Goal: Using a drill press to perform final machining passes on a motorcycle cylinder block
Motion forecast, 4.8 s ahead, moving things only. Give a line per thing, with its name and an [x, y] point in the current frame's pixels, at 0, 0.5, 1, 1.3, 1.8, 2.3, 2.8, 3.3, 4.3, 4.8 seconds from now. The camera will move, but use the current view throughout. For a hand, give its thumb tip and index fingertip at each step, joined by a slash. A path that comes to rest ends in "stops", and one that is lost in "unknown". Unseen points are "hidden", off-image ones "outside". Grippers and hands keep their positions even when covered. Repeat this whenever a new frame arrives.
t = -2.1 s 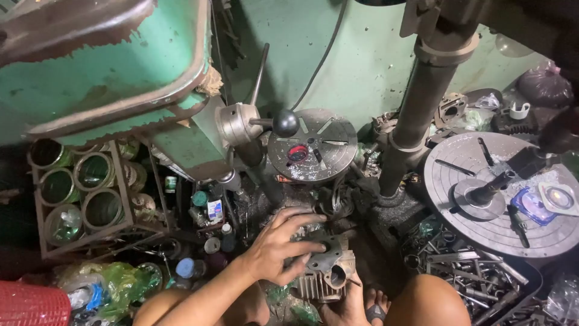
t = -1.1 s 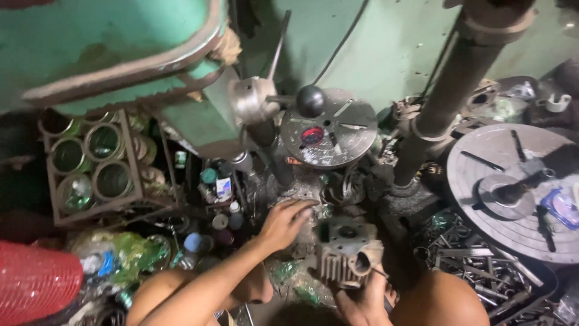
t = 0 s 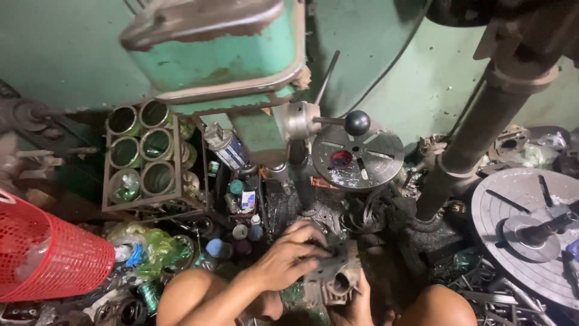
finned aluminium motorcycle cylinder block: [332, 274] [306, 253] [283, 226] [275, 216] [283, 208] [282, 208] [279, 206] [278, 206] [279, 202] [280, 198]
left hand: [316, 262]/[330, 256] [303, 257]/[292, 225] [260, 192]/[278, 202] [262, 181]/[275, 194] [271, 181]/[287, 189] [268, 181]/[282, 189] [265, 176]/[280, 188] [266, 176]/[280, 185] [269, 168]/[281, 177] [264, 170]/[276, 177]
right hand: [350, 258]/[335, 250] [335, 244]/[308, 248] [298, 208]/[307, 209] [270, 189]/[274, 181] [274, 188]/[282, 177] [269, 186]/[284, 174] [274, 185]/[280, 181] [272, 186]/[278, 181] [355, 273]/[366, 268] unknown

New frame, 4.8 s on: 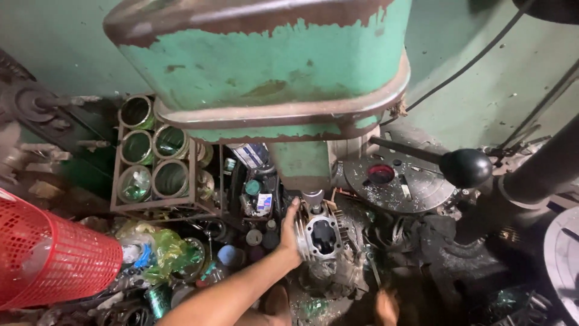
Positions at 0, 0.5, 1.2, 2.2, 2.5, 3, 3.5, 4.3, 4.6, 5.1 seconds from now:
finned aluminium motorcycle cylinder block: [320, 235] [319, 238] [326, 246] [322, 250] [322, 244] [325, 243] [328, 242] [328, 243] [335, 247] [334, 246]
long steel combination wrench: [374, 269] [374, 269] [410, 270] [391, 249] [384, 243] [393, 201] [392, 248] [410, 175] [383, 234] hidden
left hand: [302, 200]/[315, 206] [300, 202]/[317, 208] [303, 211]/[310, 212] [299, 208]/[321, 220] [306, 202]/[319, 210] [306, 201]/[319, 210] [306, 201]/[324, 211] [316, 205]/[328, 209] [310, 210]/[307, 209] [250, 127]/[222, 105]

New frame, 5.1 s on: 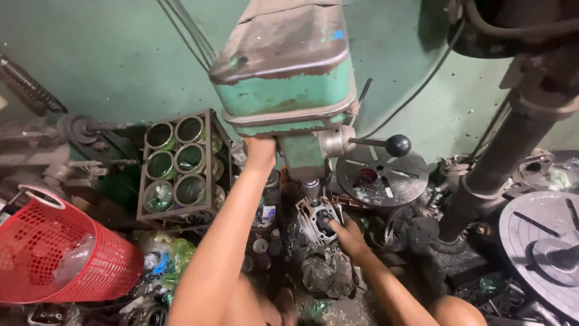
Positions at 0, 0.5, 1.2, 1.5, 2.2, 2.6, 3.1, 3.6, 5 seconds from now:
left hand: [254, 130]/[236, 117] [309, 190]/[309, 194] [311, 199]/[306, 203] [306, 199]/[305, 202] [310, 199]/[305, 200] [306, 200]/[302, 204] [334, 170]/[318, 185] [310, 200]/[303, 203] [309, 195]/[305, 202]

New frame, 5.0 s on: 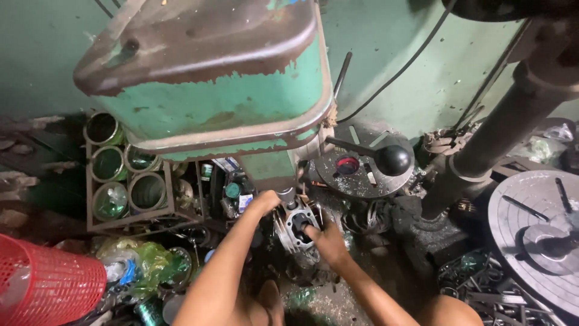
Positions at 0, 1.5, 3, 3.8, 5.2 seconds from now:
left hand: [285, 194]/[281, 200] [285, 197]/[279, 198] [276, 202]/[277, 199] [285, 201]/[282, 200] [284, 192]/[283, 195]

